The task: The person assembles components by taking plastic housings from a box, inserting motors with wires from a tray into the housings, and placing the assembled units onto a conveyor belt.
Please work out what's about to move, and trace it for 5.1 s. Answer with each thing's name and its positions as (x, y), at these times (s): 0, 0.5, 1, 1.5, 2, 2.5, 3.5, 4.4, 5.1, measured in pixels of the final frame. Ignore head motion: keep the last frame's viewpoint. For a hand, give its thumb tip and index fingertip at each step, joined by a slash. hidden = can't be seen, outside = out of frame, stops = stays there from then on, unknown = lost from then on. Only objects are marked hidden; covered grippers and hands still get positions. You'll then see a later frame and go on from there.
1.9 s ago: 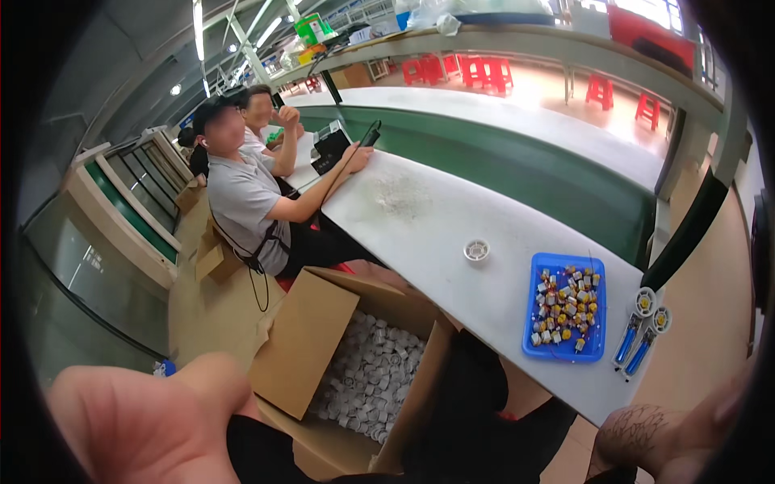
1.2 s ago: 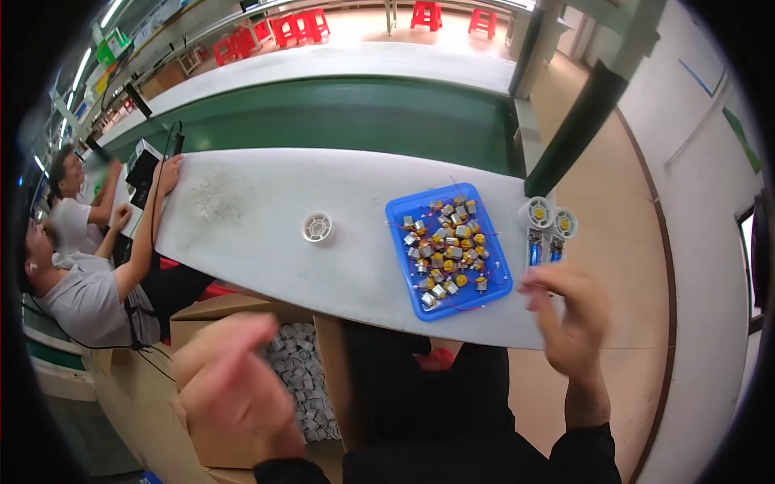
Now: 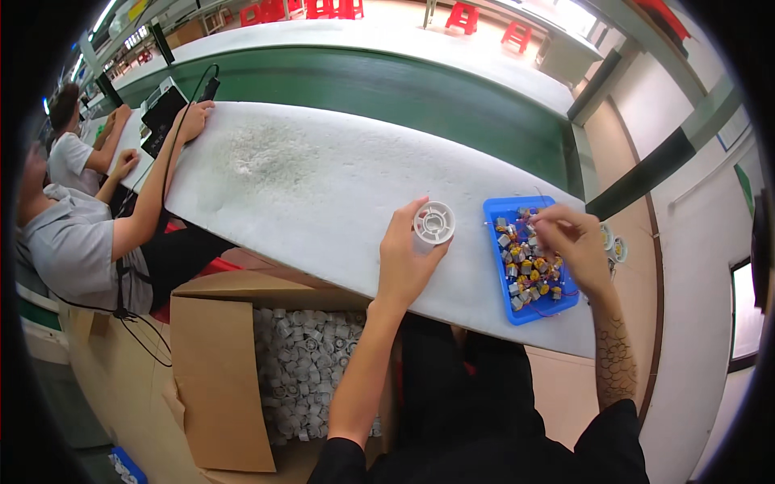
white round plastic housing: (434, 223) (466, 272) (468, 247) (449, 244) (454, 256) (453, 246) (451, 248) (446, 255) (445, 254)
small yellow-capped motor with wires: (534, 225) (504, 232) (474, 240) (445, 247) hidden hidden (445, 252) stops
left hand: (443, 242)/(423, 197) (461, 296)/(444, 249) (449, 280)/(429, 238) (416, 274)/(411, 246) (430, 276)/(428, 263) (421, 271)/(420, 258) (419, 275)/(419, 263) (413, 275)/(415, 266) (393, 264)/(392, 270)
right hand: (539, 228)/(532, 224) (498, 288)/(494, 276) (471, 273)/(455, 258) (450, 262)/(439, 249) (462, 266)/(452, 259) (460, 252)/(448, 246) (452, 259)/(445, 252) (451, 271)/(446, 254) (450, 278)/(440, 259)

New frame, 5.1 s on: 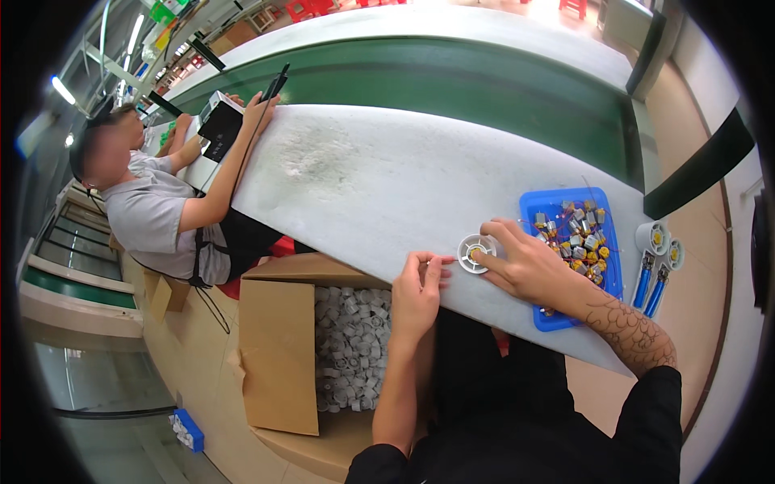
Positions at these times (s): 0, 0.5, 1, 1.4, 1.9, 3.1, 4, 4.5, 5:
white round plastic housing: (477, 253) (473, 263) (505, 81) (455, 88) stops
white round plastic housing: hidden hidden hidden hidden hidden hidden hidden (362, 336) (397, 320)
small yellow-capped motor with wires: (476, 253) (471, 269) (455, 155) (439, 83) stops
small yellow-capped motor with wires: hidden hidden hidden hidden hidden (622, 271) (467, 280) (510, 294) (505, 283)
left hand: (435, 258)/(437, 262) (447, 261)/(444, 249) (394, 388)/(394, 383) (424, 407)/(413, 408) (453, 365)/(436, 363) (447, 376)/(441, 375) (401, 384)/(395, 385) (352, 365)/(337, 331) (426, 337)/(395, 326)
right hand: (488, 275)/(476, 256) (490, 273)/(481, 259) (510, 95)/(514, 85) (517, 111)/(505, 84) (589, 287)/(579, 269) (624, 282)/(646, 243) (455, 294)/(447, 284) (479, 307)/(473, 294) (478, 301)/(482, 289)

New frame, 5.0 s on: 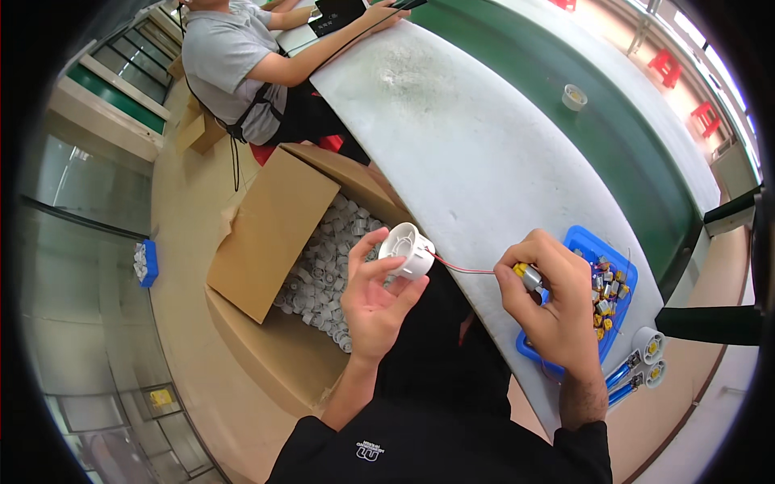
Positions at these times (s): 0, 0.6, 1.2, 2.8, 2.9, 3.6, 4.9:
white round plastic housing: (407, 252) (427, 278) (431, 279) (478, 242) (479, 241) (472, 230) (476, 225)
small yellow-capped motor with wires: (528, 276) (501, 285) (496, 282) (487, 250) (487, 247) (478, 236) (481, 227)
left hand: (422, 284)/(402, 256) (441, 297)/(402, 261) (444, 299)/(417, 264) (451, 244)/(454, 227) (453, 237)/(456, 226) (454, 242)/(455, 229) (461, 240)/(463, 232)
right hand: (495, 277)/(505, 268) (477, 284)/(497, 281) (470, 282)/(489, 278) (484, 272)/(482, 245) (485, 266)/(485, 237) (479, 246)/(474, 234) (488, 239)/(488, 229)

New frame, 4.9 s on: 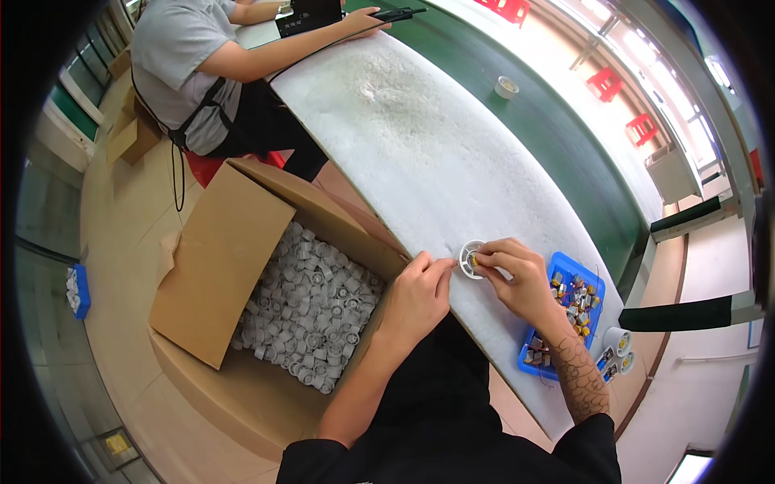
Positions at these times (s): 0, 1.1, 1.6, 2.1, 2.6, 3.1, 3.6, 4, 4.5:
white round plastic housing: (475, 259) (488, 259) (595, 154) (576, 146) stops
white round plastic housing: hidden hidden hidden hidden hidden hidden hidden (302, 336) (427, 331)
small yellow-capped motor with wires: (477, 260) (501, 259) (548, 195) (577, 146) stops
small yellow-capped motor with wires: hidden hidden hidden hidden hidden hidden (589, 315) (562, 286) (548, 302)
left hand: (449, 272)/(451, 263) (427, 269)/(415, 256) (346, 348)/(338, 336) (320, 380)/(313, 370) (321, 369)/(304, 360) (325, 371)/(311, 362) (324, 365)/(320, 363) (285, 332)/(300, 326) (388, 323)/(427, 290)
right hand: (480, 270)/(481, 260) (466, 281)/(464, 260) (559, 155)/(569, 151) (580, 181)/(595, 159) (557, 337)/(562, 321) (566, 334)/(566, 319) (590, 320)/(610, 299) (576, 261)/(575, 251) (510, 340)/(513, 329)

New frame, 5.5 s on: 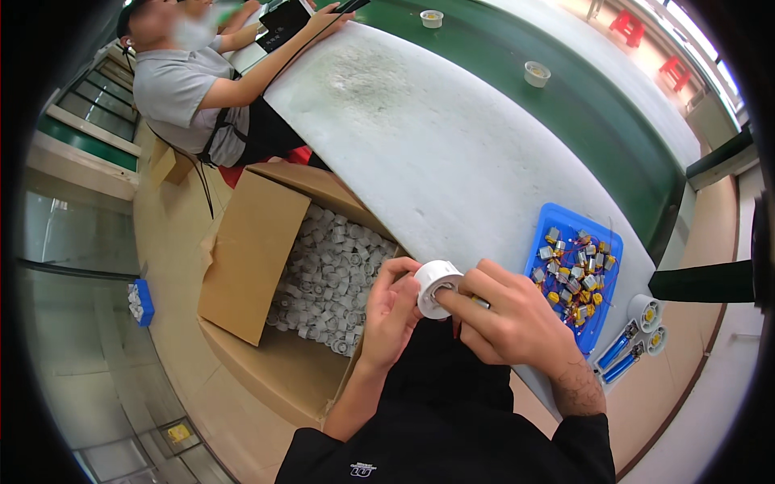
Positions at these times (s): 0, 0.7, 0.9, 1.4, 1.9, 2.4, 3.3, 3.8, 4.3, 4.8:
white round plastic housing: (438, 288) (447, 240) (442, 239) (427, 246) (429, 253) (429, 247) (535, 89) (517, 74) stops
small yellow-capped motor with wires: (477, 302) (468, 246) (458, 245) (436, 251) (432, 253) (429, 247) (497, 116) (518, 72) stops
left hand: (408, 281)/(420, 257) (436, 258)/(433, 251) (438, 266)/(435, 256) (436, 263)/(436, 245) (439, 266)/(438, 247) (422, 263)/(429, 261) (346, 302)/(350, 295) (368, 358)/(364, 348) (378, 357)/(373, 347) (363, 354)/(359, 347)
right hand: (465, 315)/(450, 294) (470, 258)/(473, 246) (468, 258)/(469, 243) (467, 259)/(460, 249) (467, 265)/(467, 256) (459, 276)/(458, 256) (526, 104)/(535, 98) (598, 256)/(598, 251) (562, 331)/(564, 325) (551, 331)/(561, 321)

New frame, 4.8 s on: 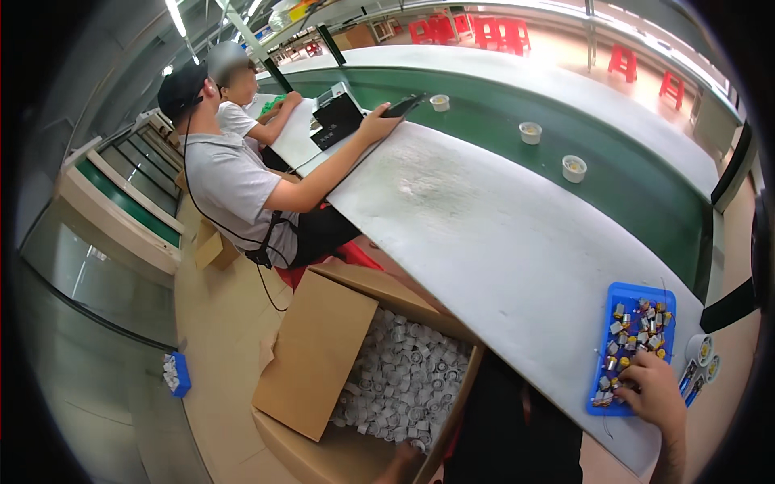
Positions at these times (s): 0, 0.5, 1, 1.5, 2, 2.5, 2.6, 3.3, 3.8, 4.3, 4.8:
white round plastic housing: hidden (387, 420) (400, 379) (528, 350) (541, 359) (545, 368) (547, 370) (550, 348) (552, 349) (551, 356) (544, 355)
small yellow-capped motor with wires: hidden hidden (647, 364) (633, 356) (614, 358) (626, 362) (618, 362) (564, 349) (557, 348) (559, 356) (546, 356)
left hand: (421, 447)/(416, 440) (389, 423)/(385, 418) (378, 383)/(392, 363) (490, 360)/(497, 317) (521, 374)/(514, 322) (529, 391)/(521, 328) (533, 393)/(525, 330) (550, 369)/(531, 349) (534, 367)/(530, 356) (527, 362)/(530, 354) (518, 366)/(519, 360)
right hand: (620, 394)/(627, 383) (609, 396)/(616, 380) (642, 367)/(645, 357) (598, 378)/(603, 370) (599, 375)/(598, 364) (604, 382)/(605, 369) (598, 380)/(602, 371) (566, 356)/(557, 339) (558, 355)/(557, 343) (560, 365)/(561, 354) (550, 363)/(552, 355)

